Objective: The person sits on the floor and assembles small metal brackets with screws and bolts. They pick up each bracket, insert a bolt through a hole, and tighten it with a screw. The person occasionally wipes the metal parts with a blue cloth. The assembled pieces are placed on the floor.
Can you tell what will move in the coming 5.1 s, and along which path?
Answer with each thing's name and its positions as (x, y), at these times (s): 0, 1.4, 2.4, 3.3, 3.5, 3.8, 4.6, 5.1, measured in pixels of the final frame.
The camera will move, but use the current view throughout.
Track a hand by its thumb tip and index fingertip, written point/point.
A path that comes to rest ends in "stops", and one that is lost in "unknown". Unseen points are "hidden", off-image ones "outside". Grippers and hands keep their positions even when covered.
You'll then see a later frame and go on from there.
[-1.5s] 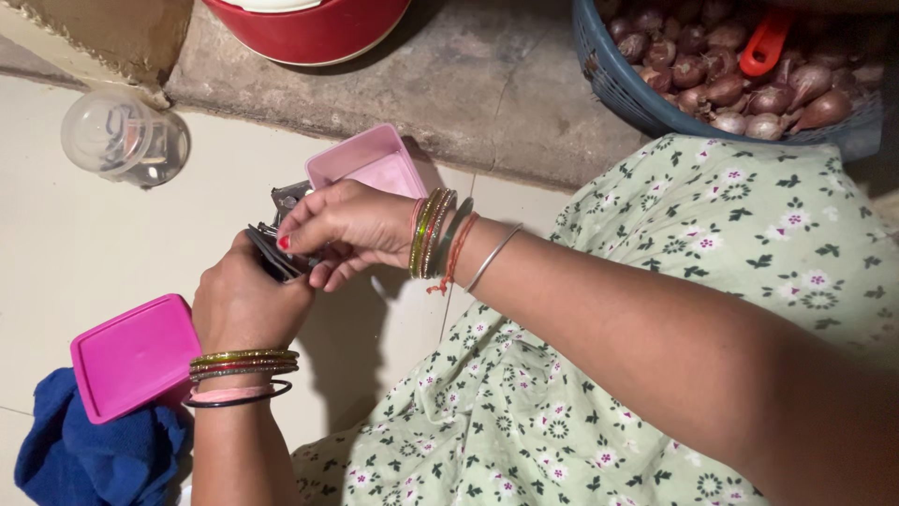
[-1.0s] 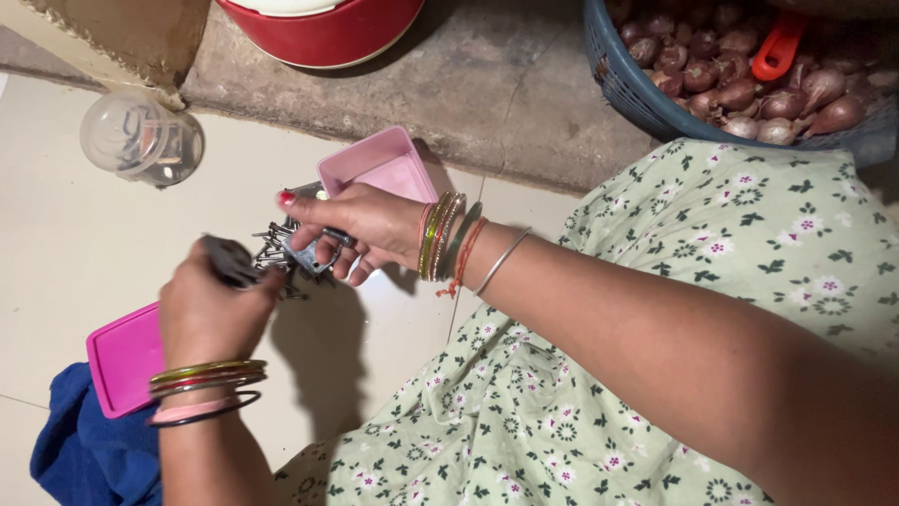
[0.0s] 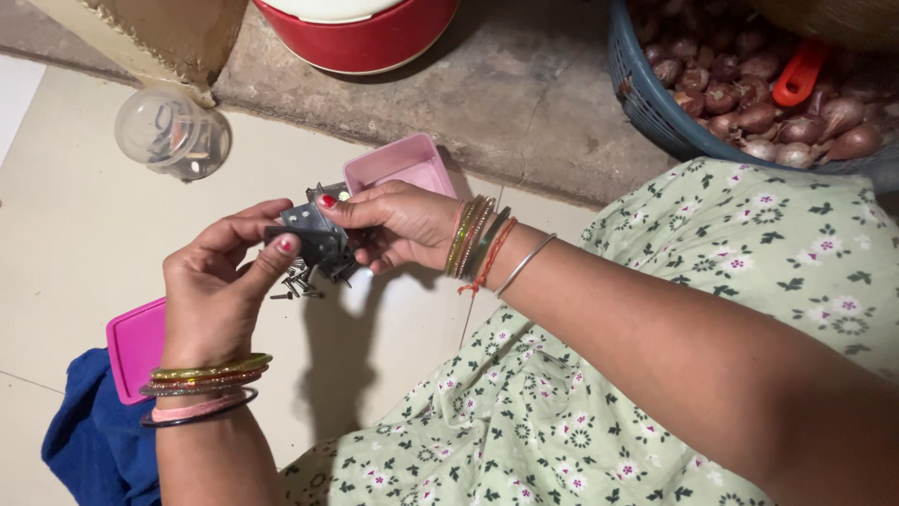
dark metal bracket: (298, 243) hidden (256, 310) stops
pair of grey metal brackets with holes: hidden (350, 221) (355, 229) (347, 203) (346, 205) (352, 202) stops
left hand: (291, 241)/(281, 226) (262, 298)/(243, 297) (357, 260)/(323, 215) (314, 194)/(312, 212) (304, 186)/(317, 215) (322, 195)/(315, 206) (323, 190)/(327, 223) (320, 194)/(319, 207)
right hand: (327, 206)/(334, 234) (274, 287)/(280, 258) (362, 197)/(356, 187) (361, 198)/(357, 188) (358, 198)/(354, 190) (362, 195)/(359, 188) stops

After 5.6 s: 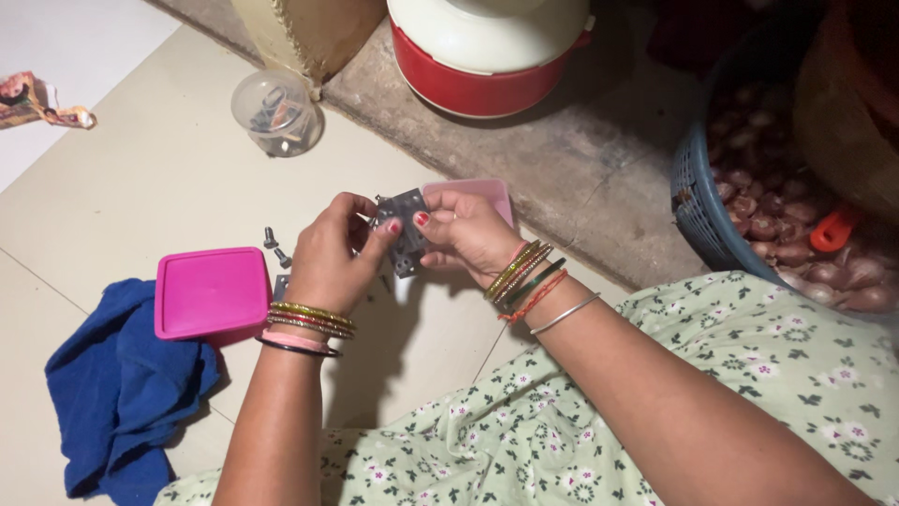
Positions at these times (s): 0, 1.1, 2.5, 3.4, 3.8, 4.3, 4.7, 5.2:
short steel bolt: (382, 225) hidden hidden (385, 237) (287, 234) (291, 247) (293, 258) (293, 258)
left hand: (387, 222)/(367, 221) (379, 209)/(373, 219) (383, 219)/(374, 215) (388, 212)/(378, 233) (311, 233)/(299, 234) (300, 231)/(296, 224) (399, 232)/(399, 215) (389, 218)/(388, 232)

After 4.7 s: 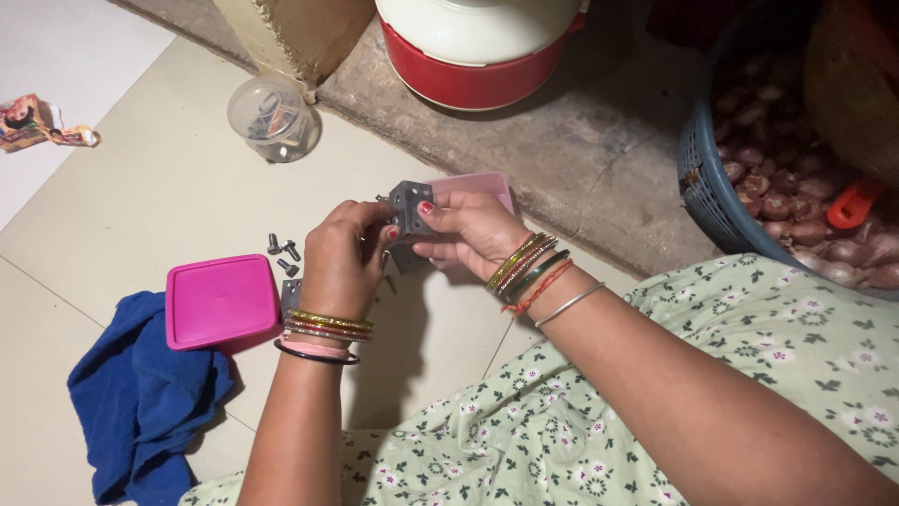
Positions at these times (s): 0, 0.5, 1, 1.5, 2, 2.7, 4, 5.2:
left hand: (391, 229)/(390, 211) (382, 215)/(382, 229) (377, 209)/(371, 219) (390, 225)/(382, 200) (379, 206)/(374, 225) (396, 207)/(389, 195) (391, 216)/(392, 196) (376, 209)/(372, 220)
right hand: (426, 208)/(413, 207) (414, 212)/(410, 205) (410, 200)/(407, 202) (410, 202)/(406, 204) (407, 206)/(406, 207) (419, 198)/(416, 198) stops

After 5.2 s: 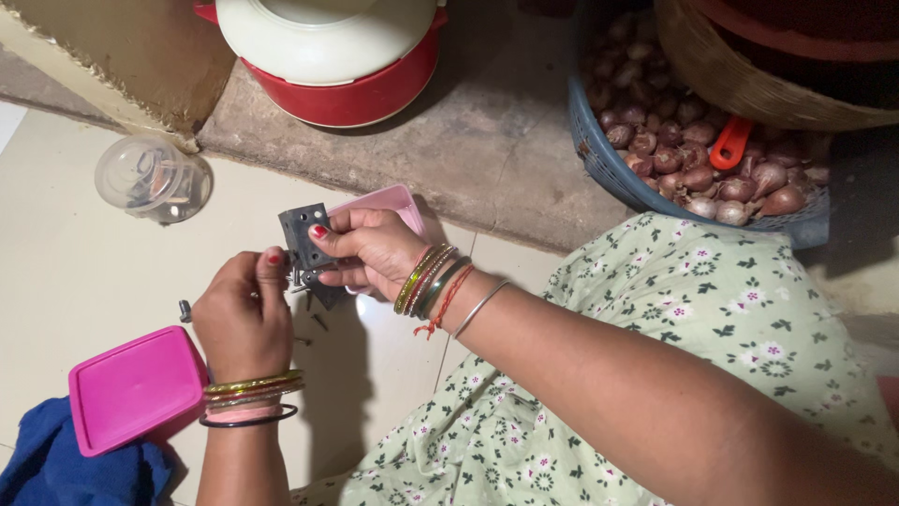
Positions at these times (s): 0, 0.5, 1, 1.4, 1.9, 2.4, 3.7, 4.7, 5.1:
pair of grey metal brackets with holes: (306, 238) (309, 231) (310, 229) (311, 229) (316, 227) (313, 231) (312, 240) (307, 256) (311, 323)
left hand: (272, 260)/(273, 271) (292, 254)/(268, 236) (290, 256)/(280, 239) (287, 244)/(281, 248) (311, 262)/(273, 227) (297, 248)/(282, 253) (234, 275)/(223, 276) (205, 251)/(223, 295) (288, 351)/(293, 343)
right hand: (320, 236)/(319, 237) (320, 231)/(320, 234) (318, 229)/(318, 231) (318, 228)/(317, 229) (322, 226)/(317, 229) (322, 230)/(320, 231) (327, 234)/(321, 235) (307, 249)/(302, 248) (302, 324)/(294, 314)

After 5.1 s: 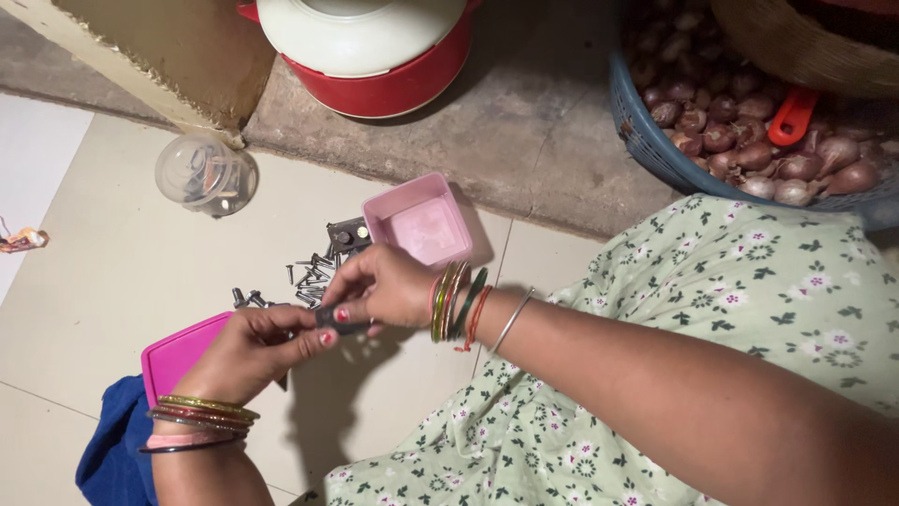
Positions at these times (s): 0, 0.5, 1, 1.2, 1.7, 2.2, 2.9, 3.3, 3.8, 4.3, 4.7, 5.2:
pair of grey metal brackets with holes: (341, 319) (318, 363) (323, 372) stops
bolted metal bracket assembly: (370, 281) (370, 281) (370, 281) (370, 281) (361, 285) (310, 246) (328, 247) (331, 257) (343, 238) (349, 247) (307, 234) (323, 253)
left hand: (323, 344)/(328, 335) (290, 389)/(305, 368) (288, 338)/(298, 319) (332, 351)/(339, 344) (379, 313)/(343, 250) (325, 275)/(282, 236) (310, 249)/(290, 235) (319, 273)/(306, 260) (318, 267)/(308, 251) (334, 260)/(322, 250) (302, 252)/(310, 255) (312, 268)/(312, 264)
right hand: (335, 318)/(327, 309) (363, 346)/(347, 342) (343, 293)/(329, 293) (343, 243)/(328, 238) (356, 226)/(347, 218) (344, 214)/(337, 211) (333, 239)/(322, 233) (331, 259)/(326, 243) (328, 261)/(322, 220) (342, 266)/(333, 236) (312, 263)/(305, 221) (322, 246)/(315, 254)

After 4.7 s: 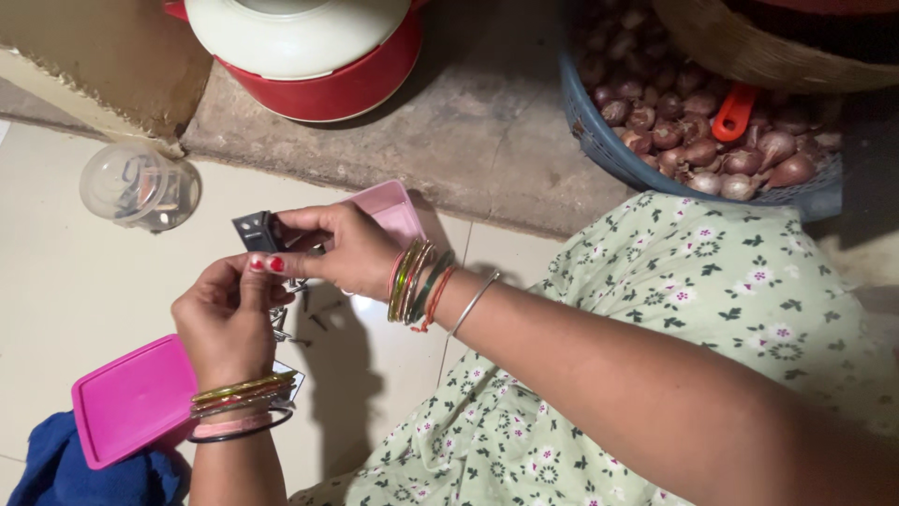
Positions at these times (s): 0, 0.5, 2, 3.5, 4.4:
bolted metal bracket assembly: (261, 235) (274, 250) (280, 276) (286, 251) (283, 260)
left hand: (261, 258)/(270, 261) (271, 273)/(271, 269) (256, 273)/(257, 272) (310, 263)/(280, 224) (274, 263)/(268, 231)
right hand: (272, 269)/(265, 227) (282, 251)/(275, 260) (278, 283)/(268, 283) (297, 229)/(297, 228) (282, 242)/(301, 244)

